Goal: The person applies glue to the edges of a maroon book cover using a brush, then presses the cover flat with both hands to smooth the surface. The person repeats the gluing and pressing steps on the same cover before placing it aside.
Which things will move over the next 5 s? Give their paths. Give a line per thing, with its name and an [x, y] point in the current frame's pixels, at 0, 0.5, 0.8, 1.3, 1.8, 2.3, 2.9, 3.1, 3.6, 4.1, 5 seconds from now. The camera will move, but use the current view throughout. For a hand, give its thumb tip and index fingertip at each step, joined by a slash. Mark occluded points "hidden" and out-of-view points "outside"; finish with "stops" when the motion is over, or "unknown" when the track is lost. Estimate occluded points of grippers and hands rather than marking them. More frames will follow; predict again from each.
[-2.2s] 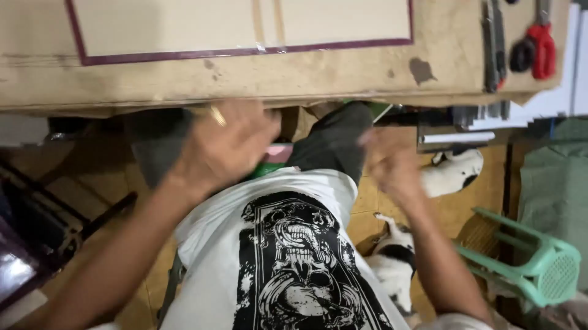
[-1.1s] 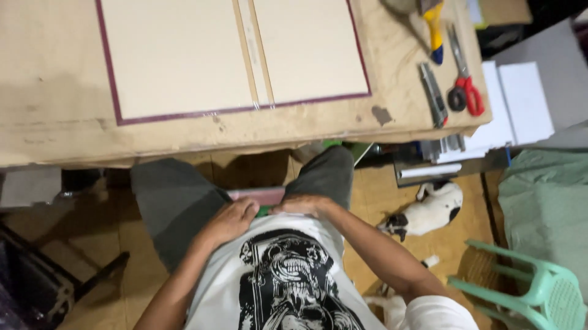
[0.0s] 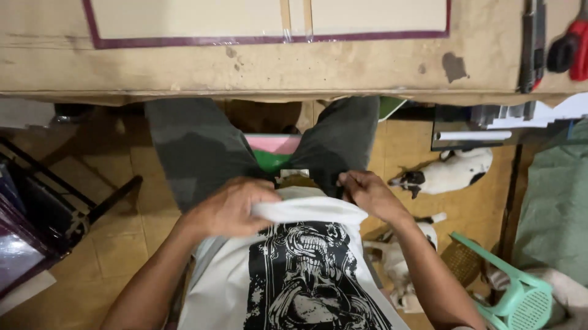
maroon book cover with beige lining: [274, 14] [274, 14] [274, 14] [274, 14] [274, 14] [274, 14] outside outside [291, 2] [279, 23] [291, 24]
left hand: [271, 228]/[278, 219] [285, 261]/[277, 256] [276, 190]/[272, 177] [302, 149]/[300, 150] [287, 159]/[292, 151] [231, 105]/[229, 87] outside outside [124, 144]/[119, 101] [164, 141]/[169, 119] [237, 177]/[237, 169]
right hand: [347, 175]/[336, 188] [301, 157]/[284, 163] [307, 149]/[288, 159] [304, 151]/[288, 172] [341, 158]/[340, 152] [406, 111]/[399, 107] [296, 168]/[285, 162] [279, 157]/[264, 142] [374, 101]/[369, 83] [400, 122]/[400, 99] [389, 133]/[373, 134]

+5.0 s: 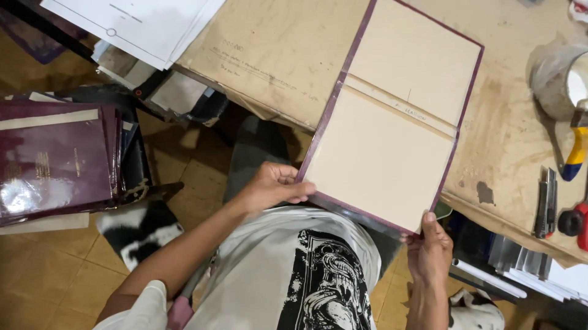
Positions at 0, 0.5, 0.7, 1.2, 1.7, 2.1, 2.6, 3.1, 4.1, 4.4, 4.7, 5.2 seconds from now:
maroon book cover with beige lining: [397, 112] [394, 111] [391, 113] [416, 139] [403, 129] [391, 131] [382, 134] [384, 136] [416, 116] [414, 104] [445, 93] [383, 127]
left hand: [314, 189]/[312, 186] [308, 181]/[313, 181] [306, 193]/[310, 191] [310, 124]/[304, 77] [382, 30]/[376, 28] [345, 34]/[349, 49] [343, 35]/[345, 50] [493, 121]/[513, 54] [479, 111]/[507, 86] [338, 147]/[319, 114] [363, 151]/[350, 162] [303, 108]/[321, 80]
right hand: [429, 214]/[414, 213] [422, 219]/[413, 217] [441, 224]/[433, 209] [507, 188]/[486, 187] [489, 152]/[473, 154] [505, 149]/[474, 138] [498, 144]/[473, 144] [460, 165]/[456, 155] [475, 170]/[469, 176] [460, 172]/[457, 161] [466, 194]/[462, 179] [432, 207]/[434, 189]

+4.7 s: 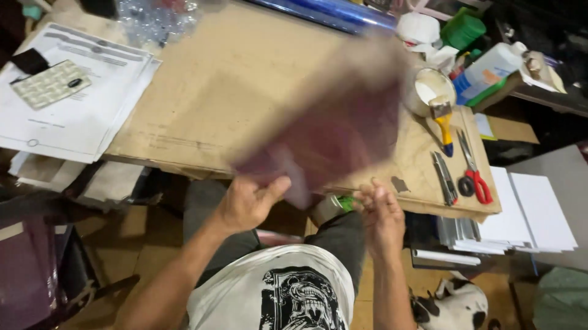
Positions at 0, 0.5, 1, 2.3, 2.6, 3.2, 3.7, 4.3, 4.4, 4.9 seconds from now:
maroon book cover with beige lining: [326, 124] [308, 159] [311, 158] [305, 180] [302, 184] [330, 104] [315, 129] stops
left hand: [286, 181]/[282, 194] [232, 162]/[240, 137] [259, 159]/[264, 155] [254, 187]/[262, 174] [251, 187]/[257, 172] [284, 156]/[267, 142] [255, 186]/[250, 171] [257, 192]/[266, 201] [261, 194]/[266, 202] [246, 191]/[258, 203]
right hand: [381, 191]/[374, 180] [370, 212]/[367, 196] [370, 202]/[365, 199] [384, 144]/[380, 142] [379, 162]/[379, 162] [391, 164]/[392, 151] [337, 222]/[338, 204] [372, 207]/[364, 212] [371, 208]/[365, 213] [384, 211]/[370, 216]

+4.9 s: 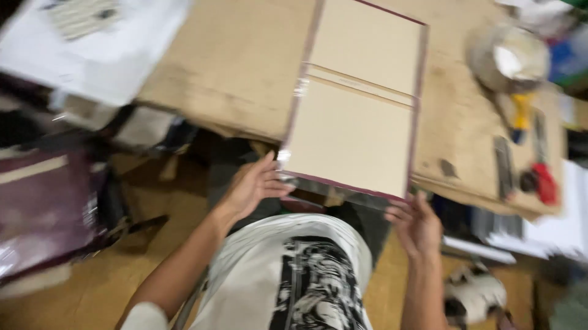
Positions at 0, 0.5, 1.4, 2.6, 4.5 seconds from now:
maroon book cover with beige lining: [356, 93] [366, 78] [368, 63] [362, 65] [362, 65]
yellow and blue handled glue brush: [521, 108] [521, 108] [521, 108] [542, 96] [516, 131]
left hand: [272, 154]/[283, 168] [291, 141]/[295, 155] [300, 85]/[304, 76] [360, 99]/[365, 76] [416, 66]/[417, 48]
right hand: [420, 194]/[403, 196] [416, 177]/[405, 190] [440, 131]/[433, 121] [555, 93]/[543, 100] [527, 130]/[505, 134]

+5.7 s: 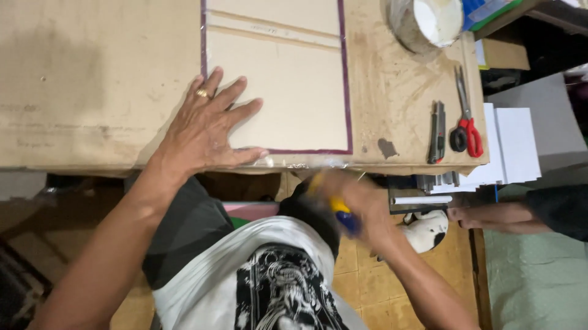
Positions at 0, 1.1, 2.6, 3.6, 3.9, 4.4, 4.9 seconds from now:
yellow and blue handled glue brush: [331, 197] [348, 169] [367, 200] [237, 241] [242, 240] [224, 206] [220, 232]
left hand: [258, 156]/[263, 103] [260, 157]/[260, 101] [224, 166]/[225, 133] [232, 157]/[237, 123] [215, 141]/[227, 110] [211, 143]/[225, 109] [217, 143]/[229, 107]
right hand: [338, 209]/[325, 206] [350, 193]/[331, 206] [373, 210]/[373, 192] [259, 239]/[242, 241] [277, 243]/[245, 250] [221, 221]/[226, 212] [262, 231]/[221, 235]

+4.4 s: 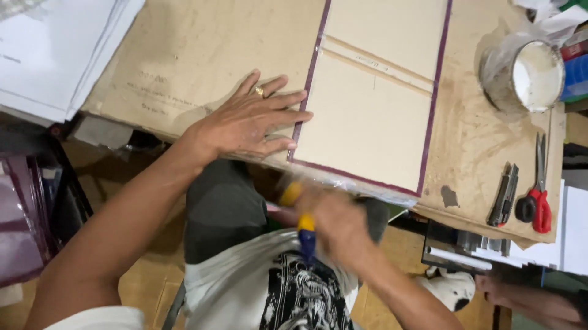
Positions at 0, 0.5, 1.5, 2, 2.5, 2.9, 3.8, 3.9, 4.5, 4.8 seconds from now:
yellow and blue handled glue brush: [299, 206] [287, 229] [396, 208] [419, 246] [353, 216] [259, 243] [550, 133] stops
left hand: [290, 144]/[310, 117] [295, 145]/[313, 116] [350, 149]/[325, 88] [353, 152]/[323, 91] [357, 149]/[330, 96] [347, 135]/[326, 109] [322, 176]/[325, 174] [320, 175]/[320, 171] [367, 198]/[379, 192] [366, 199]/[379, 193]
right hand: [288, 219]/[293, 212] [319, 239]/[286, 232] [379, 219]/[376, 217] [415, 250]/[409, 254] [360, 225]/[352, 209] [277, 239]/[262, 243] [490, 129]/[481, 131] [440, 158]/[435, 159] [415, 199]/[404, 194] [413, 199]/[407, 196]

